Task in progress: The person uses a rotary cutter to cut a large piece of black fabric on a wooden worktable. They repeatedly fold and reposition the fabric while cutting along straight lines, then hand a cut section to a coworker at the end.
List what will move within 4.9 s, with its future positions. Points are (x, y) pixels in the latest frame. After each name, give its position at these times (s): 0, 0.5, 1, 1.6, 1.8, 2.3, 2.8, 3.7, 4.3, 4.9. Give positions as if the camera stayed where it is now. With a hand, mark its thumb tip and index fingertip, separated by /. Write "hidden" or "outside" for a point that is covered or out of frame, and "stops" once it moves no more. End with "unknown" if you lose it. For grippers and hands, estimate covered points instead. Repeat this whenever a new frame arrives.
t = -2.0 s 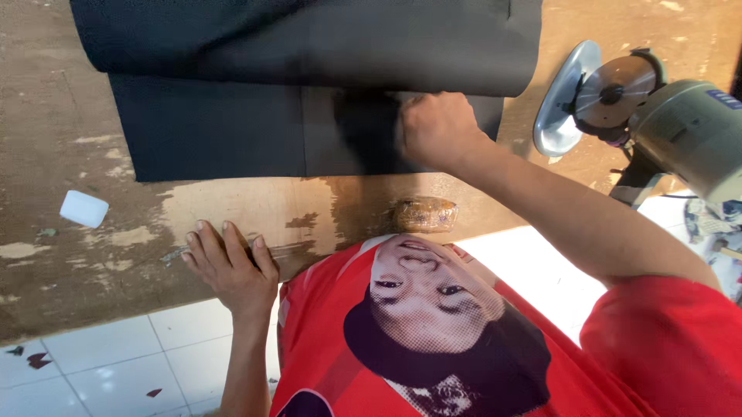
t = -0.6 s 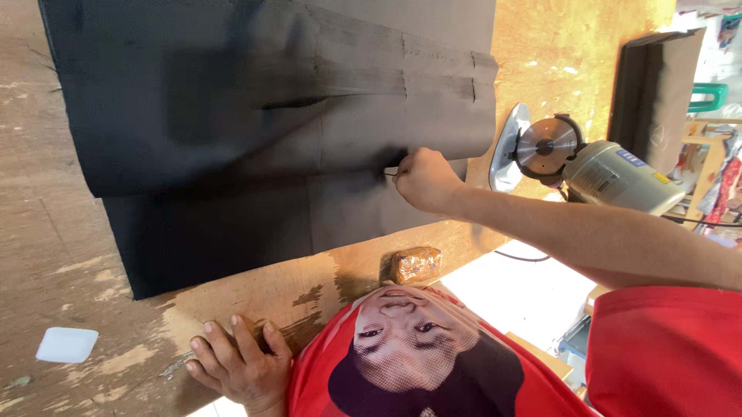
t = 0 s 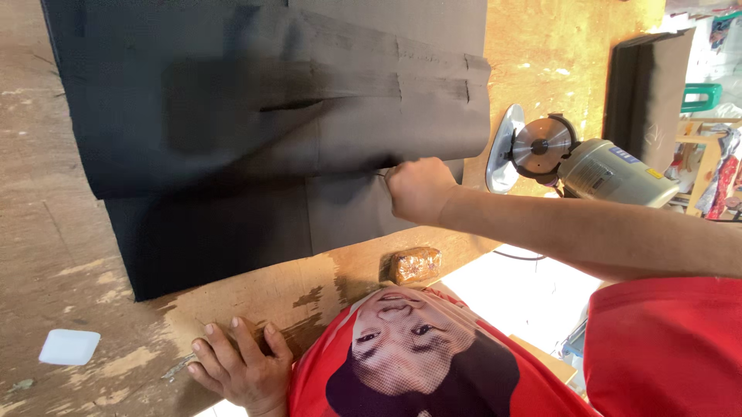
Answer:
small metal thread snips: (384, 174) (388, 176) (398, 171) (393, 176) (394, 177) (398, 175) (396, 176) (401, 179) (400, 183) (414, 215)
left hand: (268, 326)/(235, 317) (271, 327)/(239, 318) (276, 324)/(247, 315) (281, 325)/(252, 314) (281, 323)/(253, 313) (281, 324)/(252, 313) (280, 321)/(253, 312) (274, 324)/(249, 315) (270, 327)/(248, 317) (267, 327)/(242, 317)
right hand: (405, 197)/(406, 190) (410, 195)/(409, 190) (403, 179)/(408, 186) (418, 197)/(419, 187) (418, 199)/(417, 190) (408, 183)/(411, 189) (421, 195)/(424, 186) (404, 184)/(407, 188) (417, 202)/(413, 192) (425, 224)/(428, 221)

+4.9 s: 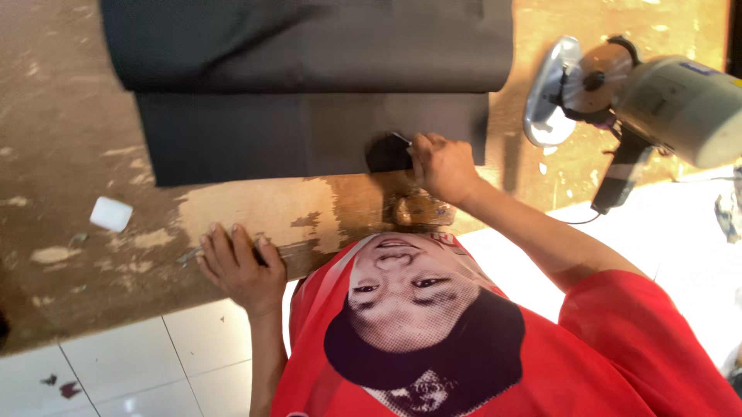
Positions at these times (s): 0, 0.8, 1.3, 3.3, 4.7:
small metal thread snips: (405, 140) (461, 120) (460, 116) (449, 102) (452, 102)
right hand: (416, 150)/(420, 147) (462, 125)/(465, 132) (463, 123)/(466, 130) (467, 124)/(469, 127) (474, 121)/(475, 118)

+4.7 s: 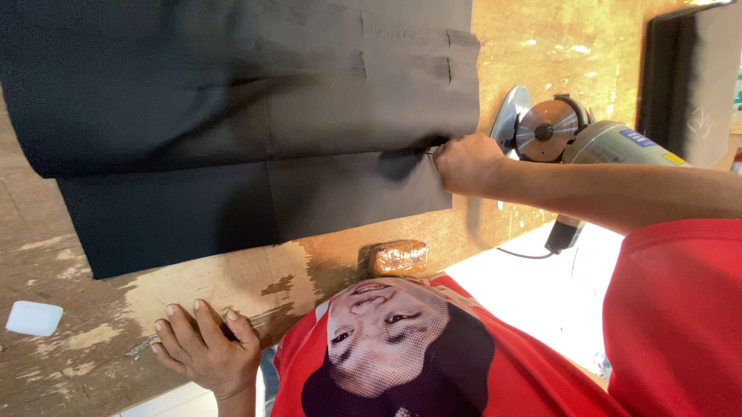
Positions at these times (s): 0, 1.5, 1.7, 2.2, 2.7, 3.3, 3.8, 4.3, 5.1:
small metal thread snips: (432, 152) (424, 151) (422, 152) (431, 166) (440, 194) (435, 198) (428, 195) (426, 191) (432, 199)
left hand: (231, 317)/(200, 304) (229, 317)/(200, 305) (226, 313)/(198, 301) (212, 307)/(187, 292) (240, 288)/(231, 272) (299, 241)/(298, 224) (286, 247)/(282, 234) (279, 262)/(276, 249) (281, 266)/(282, 249)
right hand: (455, 171)/(455, 167) (428, 154)/(433, 157) (429, 164)/(437, 161) (438, 183)/(438, 178) (441, 199)/(444, 194) (436, 206)/(440, 200) (428, 204)/(433, 199) (428, 200)/(432, 191) (432, 206)/(435, 196)

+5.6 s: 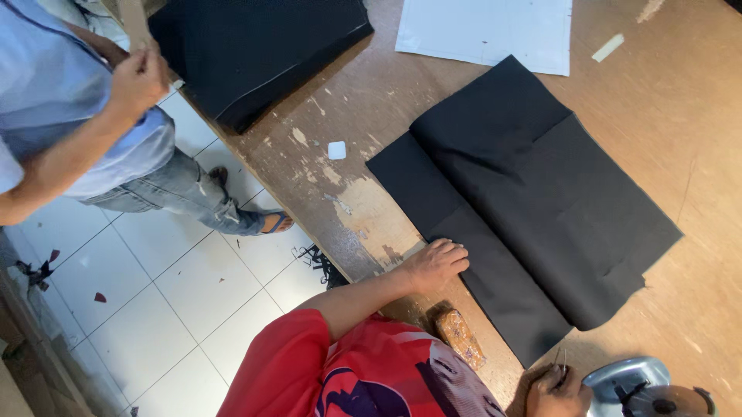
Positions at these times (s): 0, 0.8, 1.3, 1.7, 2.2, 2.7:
small metal thread snips: (560, 366) (553, 373) (554, 365) (554, 359) (555, 351) (538, 371)
left hand: (454, 270)/(464, 262) (426, 74)/(403, 40) (328, 7)/outside (383, 85)/(376, 68) (394, 60)/(384, 51) (424, 36)/(402, 27)

